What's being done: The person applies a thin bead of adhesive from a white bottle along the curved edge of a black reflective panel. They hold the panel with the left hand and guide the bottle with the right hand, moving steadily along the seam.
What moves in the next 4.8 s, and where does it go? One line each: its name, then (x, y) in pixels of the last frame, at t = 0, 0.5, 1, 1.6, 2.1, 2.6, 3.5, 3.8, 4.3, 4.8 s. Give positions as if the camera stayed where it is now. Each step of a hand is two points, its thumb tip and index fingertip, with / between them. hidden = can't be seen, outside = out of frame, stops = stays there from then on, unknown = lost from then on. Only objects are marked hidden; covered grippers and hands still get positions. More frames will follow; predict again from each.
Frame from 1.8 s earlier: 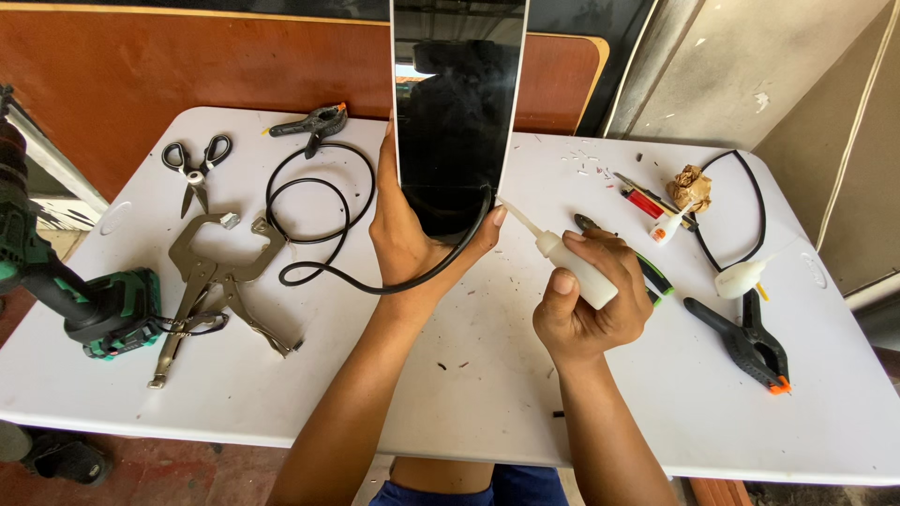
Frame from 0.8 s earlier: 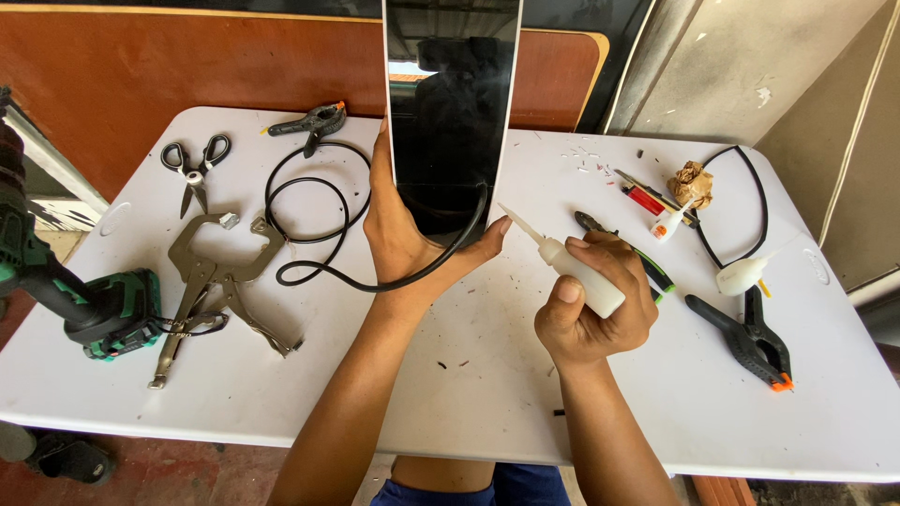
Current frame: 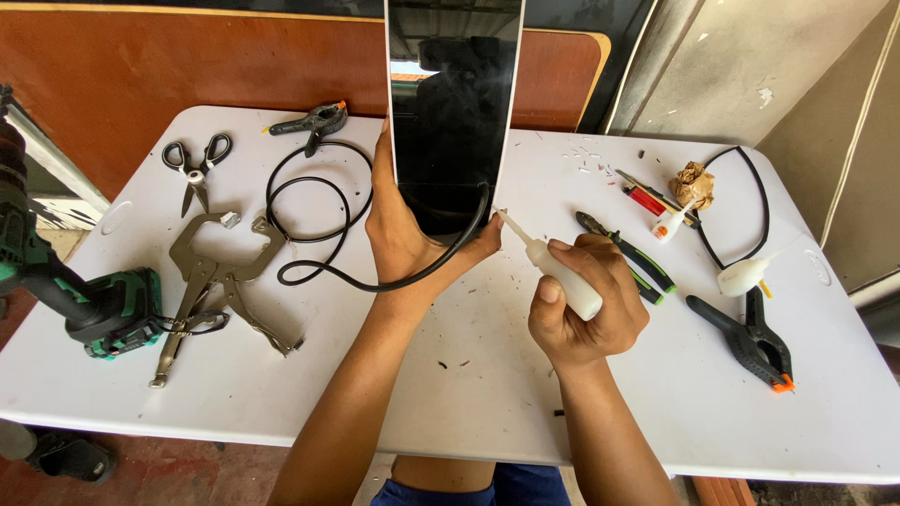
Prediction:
white glue bottle with long nozzle: (564, 277) (563, 276) (569, 281) (554, 281) (569, 284) (598, 208) (553, 222) (555, 232) (555, 232) (543, 245)
right hand: (548, 279)/(557, 249) (548, 279)/(554, 249) (554, 286)/(560, 252) (535, 285)/(546, 253) (554, 288)/(562, 255) (593, 214)/(601, 205) (562, 233)/(535, 219) (567, 244)/(533, 228) (568, 245)/(536, 230) (553, 256)/(522, 242)

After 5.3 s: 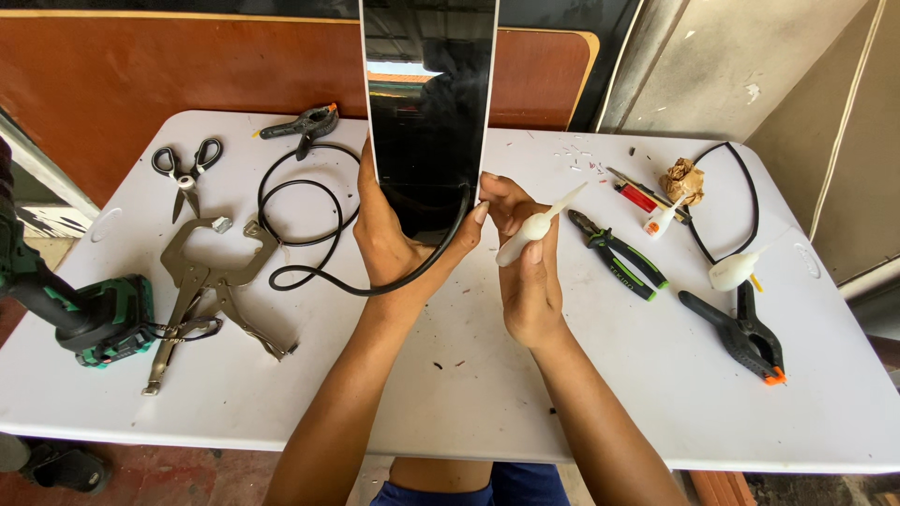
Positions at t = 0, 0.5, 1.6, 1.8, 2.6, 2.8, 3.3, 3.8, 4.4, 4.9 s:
white glue bottle with long nozzle: (527, 235) (528, 236) (531, 246) (542, 243) (543, 235) (551, 215) (573, 239) (579, 244) (575, 243) (570, 250)
left hand: (476, 211)/(374, 133) (475, 210)/(371, 132) (475, 215)/(371, 137) (473, 226)/(371, 135) (484, 178)/(355, 110) (486, 177)/(355, 109) (481, 186)/(354, 117) (480, 196)/(456, 160) (476, 192)/(470, 154) (476, 202)/(467, 159)
right hand: (538, 245)/(509, 233) (538, 245)/(510, 233) (542, 258)/(507, 243) (552, 256)/(519, 239) (550, 242)/(520, 238) (551, 226)/(538, 202) (556, 242)/(576, 207) (559, 245)/(573, 211) (558, 244)/(575, 206) (549, 247)/(572, 209)

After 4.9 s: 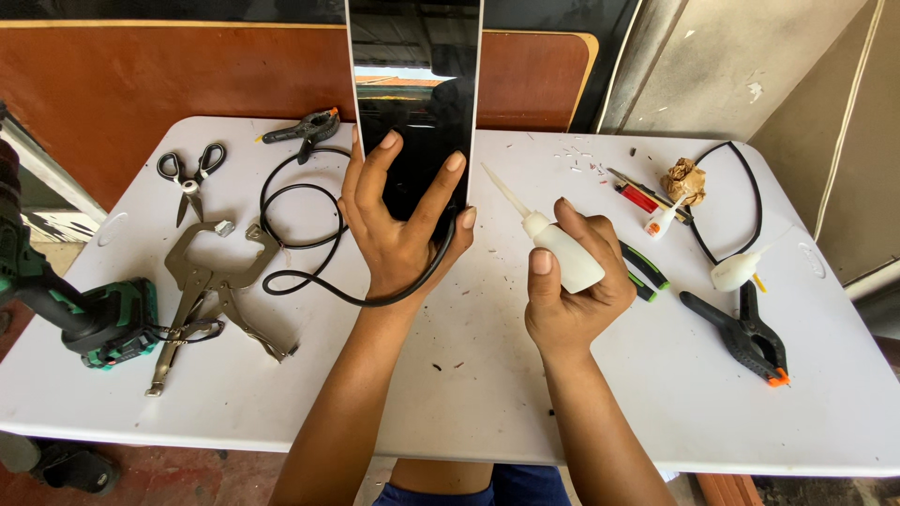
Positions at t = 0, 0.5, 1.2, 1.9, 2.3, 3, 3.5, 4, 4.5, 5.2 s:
white glue bottle with long nozzle: (561, 250) (559, 248) (543, 249) (545, 244) (568, 213) (582, 185) (583, 162) (581, 159) (586, 191) (537, 218)
left hand: (467, 204)/(456, 161) (470, 207)/(448, 163) (472, 208)/(448, 163) (471, 210)/(447, 165) (470, 218)/(424, 173) (465, 222)/(403, 172) (465, 221)/(402, 171) (465, 222)/(402, 172) (466, 221)/(402, 171) (484, 231)/(442, 176)
right hand: (541, 248)/(564, 209) (542, 247)/(561, 205) (526, 245)/(536, 213) (526, 235)/(532, 209) (534, 197)/(553, 182) (568, 168)/(553, 160) (566, 139)/(544, 150) (560, 135)/(542, 147) (578, 181)/(562, 162) (519, 229)/(518, 211)

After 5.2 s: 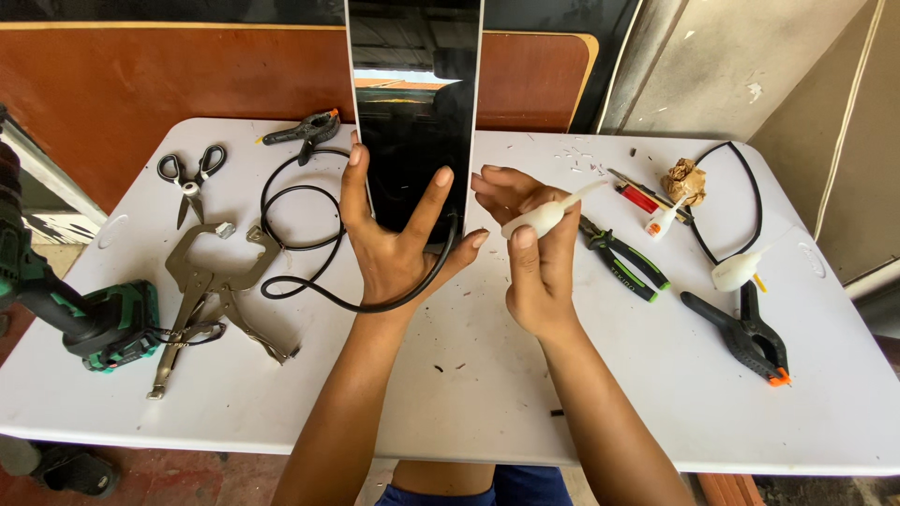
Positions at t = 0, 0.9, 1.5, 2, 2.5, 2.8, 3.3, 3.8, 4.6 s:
white glue bottle with long nozzle: (539, 219) (525, 225) (520, 232) (518, 233) (524, 223) (521, 231) (523, 238) (537, 231) (544, 217)
left hand: (485, 232)/(443, 177) (479, 204)/(445, 167) (465, 197)/(445, 165) (463, 200)/(445, 166) (467, 199)/(448, 166) (465, 198)/(447, 165) (462, 203)/(446, 165) (465, 209)/(444, 166) (473, 205)/(371, 167)
right hand: (521, 231)/(520, 212) (512, 238)/(505, 220) (507, 243)/(502, 235) (507, 244)/(502, 232) (508, 238)/(500, 225) (508, 242)/(501, 239) (513, 249)/(506, 236) (532, 244)/(520, 234) (549, 221)/(527, 220)

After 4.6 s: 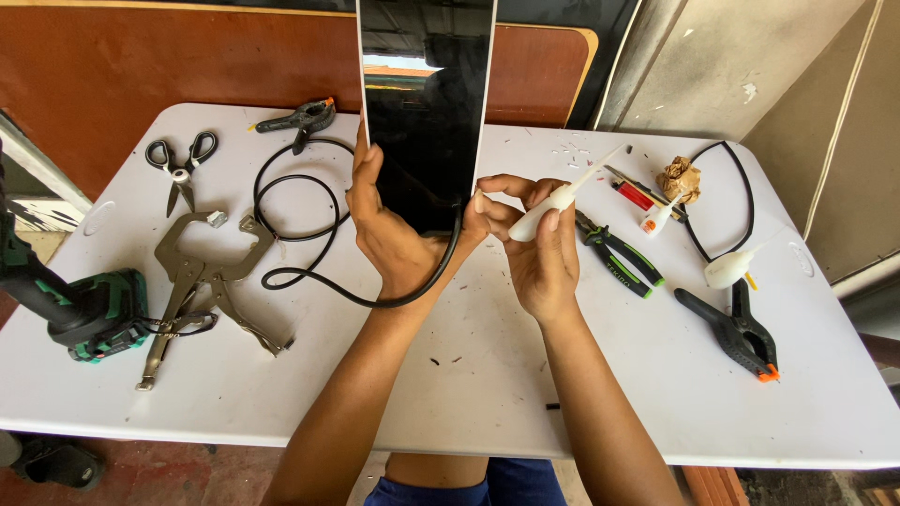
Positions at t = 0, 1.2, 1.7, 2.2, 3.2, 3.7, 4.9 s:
glossy black curved panel with white edges and cord: (425, 118) (419, 108) (427, 102) (420, 106) (442, 91) (439, 79) (423, 99)
white glue bottle with long nozzle: (547, 209) (513, 256) (506, 255) (498, 259) (536, 248) (557, 242) (549, 210)
left hand: (477, 195)/(374, 154) (482, 141)/(373, 134) (490, 132)/(400, 137) (463, 187)/(419, 116) (500, 179)/(377, 109) (499, 178)/(389, 128) (435, 208)/(375, 147)
right hand: (553, 213)/(530, 213) (493, 262)/(490, 248) (474, 252)/(483, 246) (466, 252)/(479, 247) (504, 248)/(516, 243) (520, 243)/(535, 236) (535, 213)/(531, 198)

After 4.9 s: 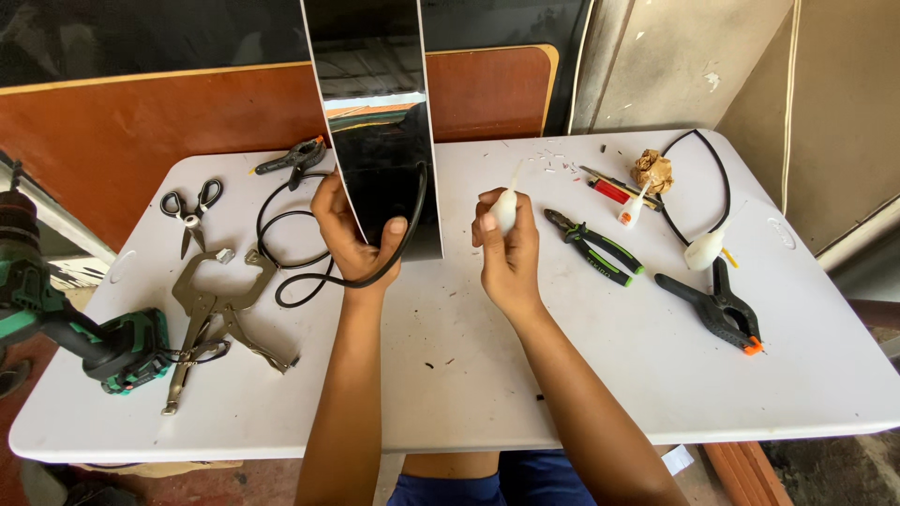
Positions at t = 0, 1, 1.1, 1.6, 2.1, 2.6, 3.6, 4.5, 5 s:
glossy black curved panel with white edges and cord: (377, 129) (414, 136) (408, 136) (392, 129) (395, 132) (397, 134) (401, 144) stops
white glue bottle with long nozzle: (503, 211) (502, 224) (501, 222) (485, 174) (527, 159) (582, 116) (549, 210) (534, 222) (534, 225)
left hand: (399, 220)/(342, 175) (438, 247)/(366, 179) (426, 238)/(364, 179) (412, 237)/(356, 180) (410, 237)/(355, 181) (407, 242)/(356, 185) (414, 236)/(358, 184) stops
right hand: (491, 215)/(486, 203) (462, 229)/(489, 218) (461, 225)/(485, 216) (406, 196)/(465, 170) (521, 170)/(526, 140) (562, 111)/(581, 97) (547, 213)/(535, 189) (523, 227)/(527, 203) (520, 225)/(525, 202)

